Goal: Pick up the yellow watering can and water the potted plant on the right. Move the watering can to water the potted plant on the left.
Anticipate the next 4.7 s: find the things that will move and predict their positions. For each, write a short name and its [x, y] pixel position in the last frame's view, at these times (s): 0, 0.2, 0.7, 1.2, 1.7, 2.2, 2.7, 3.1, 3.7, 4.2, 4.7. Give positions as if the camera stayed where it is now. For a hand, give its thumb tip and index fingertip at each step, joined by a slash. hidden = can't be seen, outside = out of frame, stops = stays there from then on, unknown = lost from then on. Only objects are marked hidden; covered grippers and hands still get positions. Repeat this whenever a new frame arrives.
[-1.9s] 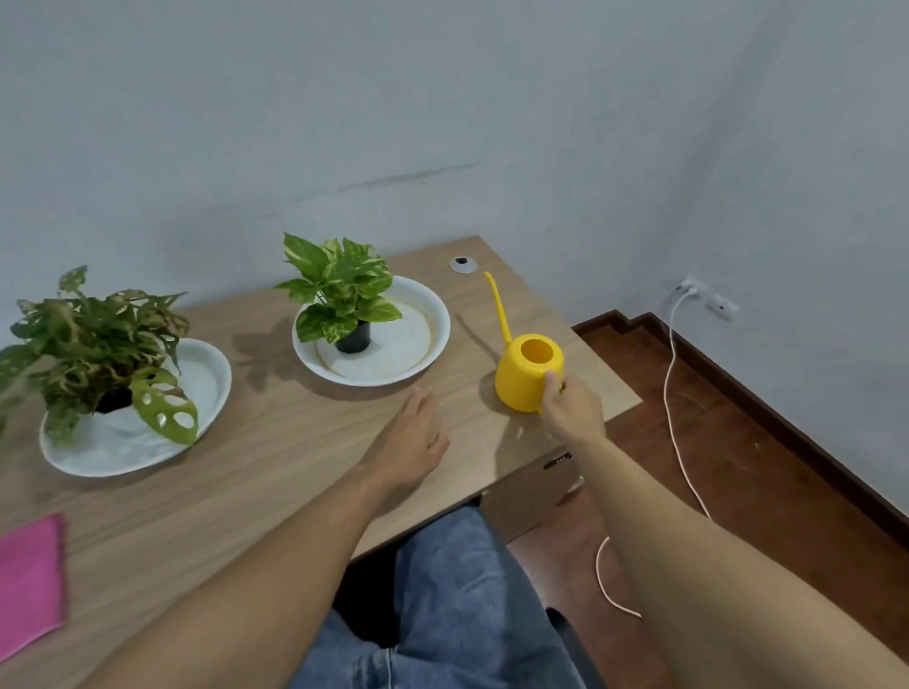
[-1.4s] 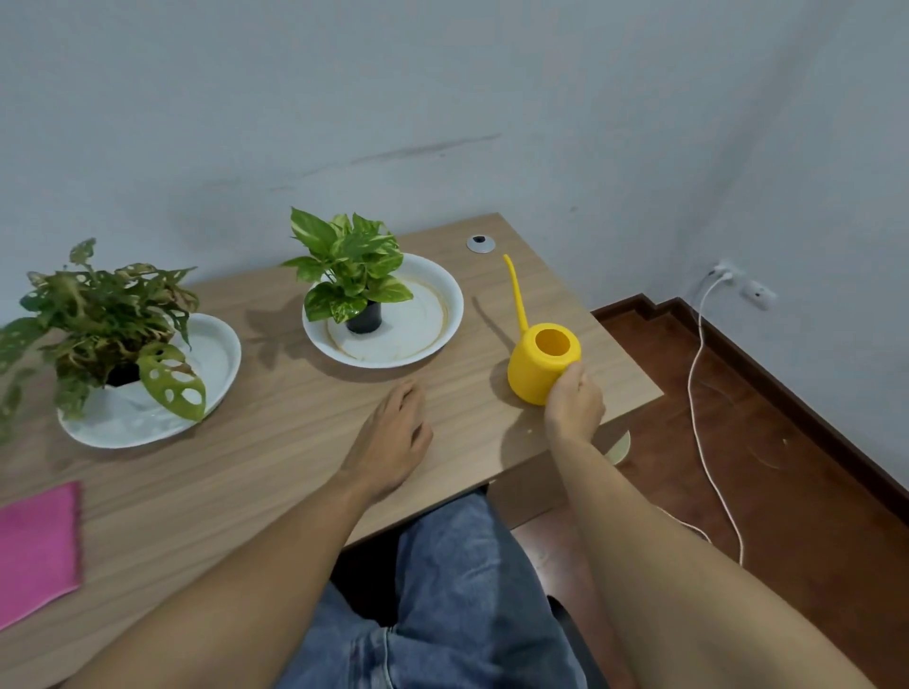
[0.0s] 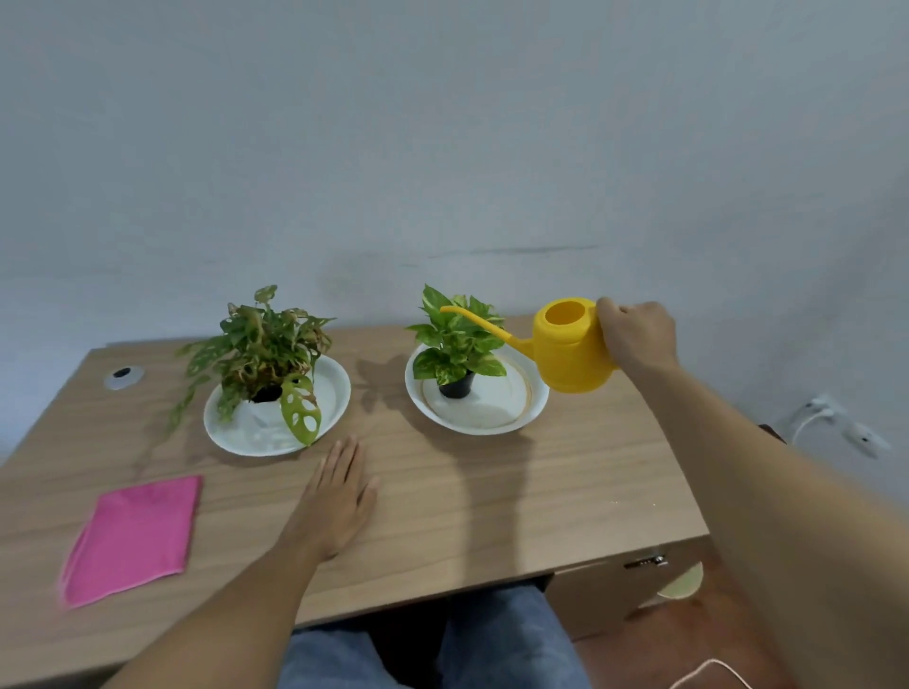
yellow watering can: [571, 347] [573, 333] [569, 314] [603, 332] [620, 316] [592, 329] [631, 337] [595, 331] [521, 320] [458, 301] [406, 296]
left hand: [373, 479]/[357, 441] [371, 480]/[356, 443] [369, 485]/[356, 445] [370, 484]/[356, 444] [370, 484]/[355, 445] [370, 484]/[355, 445] [370, 484]/[355, 444] [360, 487]/[346, 448] [303, 507]/[293, 461] [302, 508]/[290, 462] [302, 507]/[285, 467]
right hand: [609, 305]/[616, 339] [609, 289]/[617, 322] [604, 267]/[608, 295] [636, 280]/[660, 306] [659, 269]/[672, 299] [625, 278]/[650, 306] [670, 287]/[691, 316] [636, 285]/[639, 316] [559, 272]/[569, 304] [487, 248]/[507, 272] [427, 244]/[451, 263]

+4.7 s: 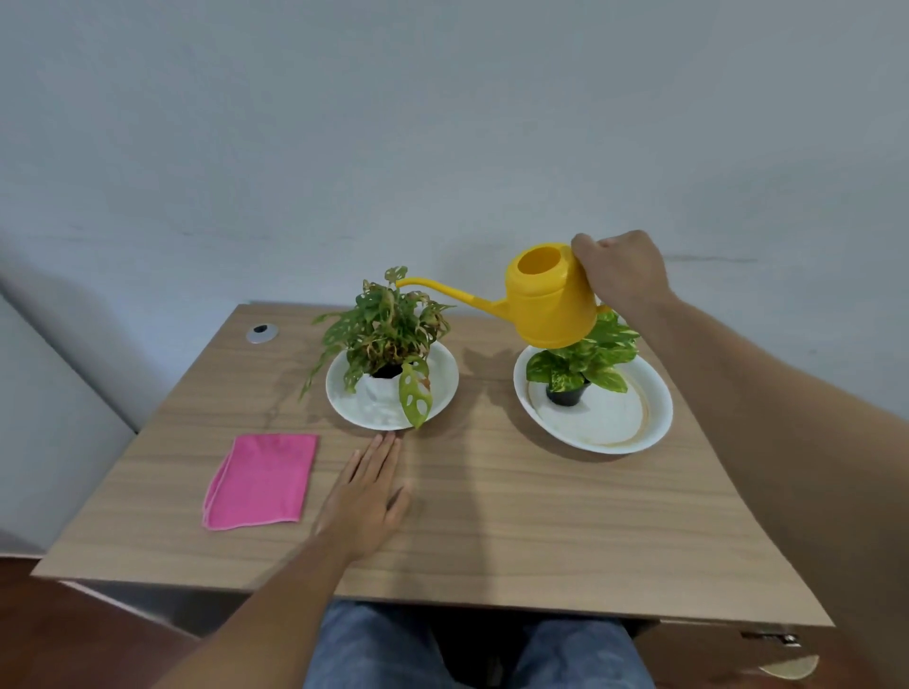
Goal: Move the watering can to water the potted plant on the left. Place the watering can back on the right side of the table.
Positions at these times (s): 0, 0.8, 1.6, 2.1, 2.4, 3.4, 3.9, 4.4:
yellow watering can: [550, 297] [588, 291] [592, 308] [600, 292] [559, 291] [658, 412] [726, 501] [770, 529]
left hand: [405, 485]/[393, 443] [405, 483]/[393, 437] [400, 482]/[391, 439] [399, 482]/[392, 438] [400, 483]/[393, 440] [429, 498]/[420, 454] [552, 527]/[549, 473] [595, 526]/[592, 471]
right hand: [582, 244]/[609, 267] [623, 243]/[650, 262] [620, 252]/[651, 274] [634, 245]/[660, 262] [590, 242]/[614, 261] [737, 401]/[726, 432] [829, 517]/[799, 537] [859, 554]/[835, 569]

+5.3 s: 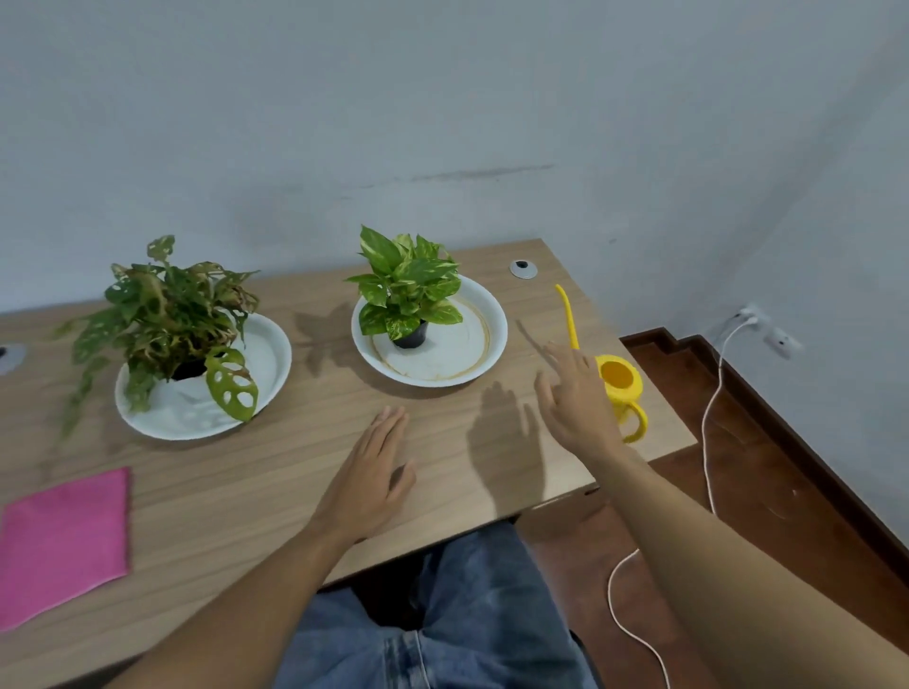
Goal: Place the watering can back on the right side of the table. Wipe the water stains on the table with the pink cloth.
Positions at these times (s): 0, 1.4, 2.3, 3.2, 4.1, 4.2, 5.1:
pink cloth: [60, 543] [79, 541] [192, 498] [316, 409] [360, 425] [360, 420] [363, 406]
left hand: [409, 460]/[401, 415] outside [61, 511]/[39, 470] [195, 468]/[134, 442] [234, 472]/[225, 427] stops
right hand: [544, 375]/[546, 355] [1, 562]/[8, 514] [144, 514]/[147, 464] [276, 415]/[290, 376] [328, 440]/[326, 397] [328, 436]/[324, 392] [335, 421]/[327, 378]

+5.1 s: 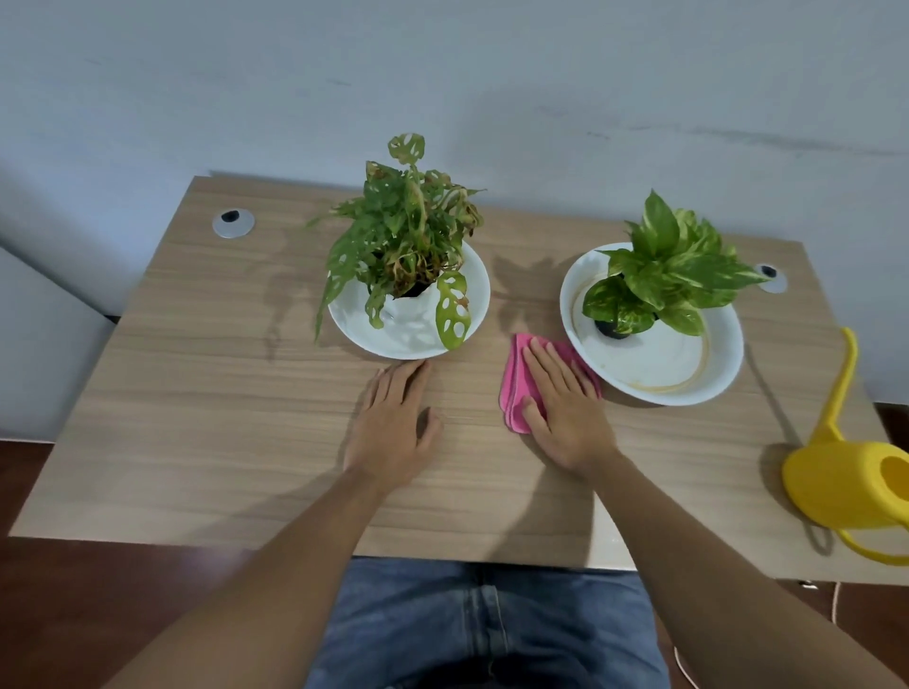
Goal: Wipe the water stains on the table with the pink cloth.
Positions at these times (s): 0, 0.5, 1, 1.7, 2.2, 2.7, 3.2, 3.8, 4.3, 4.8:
pink cloth: [548, 384] [571, 404] [522, 317] [567, 402] [526, 348] [473, 411] [531, 346] [630, 437] [577, 408] [538, 383]
right hand: [528, 396]/[532, 347] [550, 413]/[551, 365] [497, 322]/[509, 284] [546, 412]/[552, 365] [502, 353]/[515, 314] [448, 426]/[439, 381] [505, 350]/[518, 310] [608, 448]/[608, 401] [552, 416]/[553, 369] [514, 390]/[515, 345]

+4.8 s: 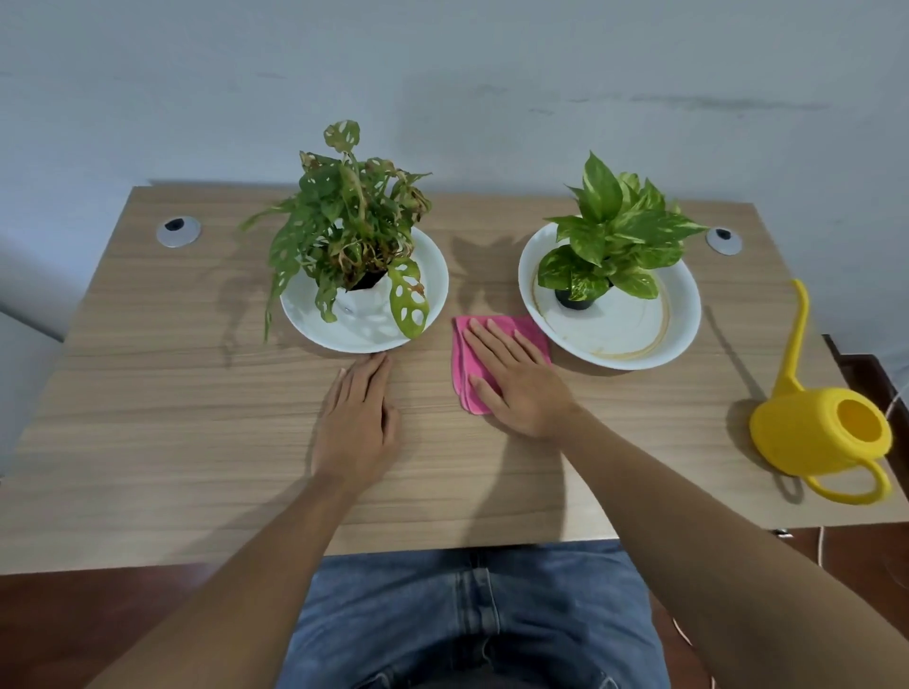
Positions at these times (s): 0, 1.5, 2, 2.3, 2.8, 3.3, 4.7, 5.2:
pink cloth: [500, 364] [300, 398] [364, 403] [292, 395] [217, 409] [211, 418] [219, 421] [219, 421]
left hand: [383, 402]/[382, 357] [202, 402]/[196, 353] [145, 412]/[151, 372] [103, 430]/[107, 378] [94, 428]/[91, 377] [102, 430]/[99, 383] [356, 427]/[351, 382] [433, 413]/[423, 359]
right hand: [477, 373]/[474, 328] [276, 422]/[261, 374] [346, 419]/[324, 375] [266, 414]/[251, 370] [176, 432]/[185, 377] [201, 431]/[218, 378] [404, 417]/[413, 368] [466, 385]/[490, 337]

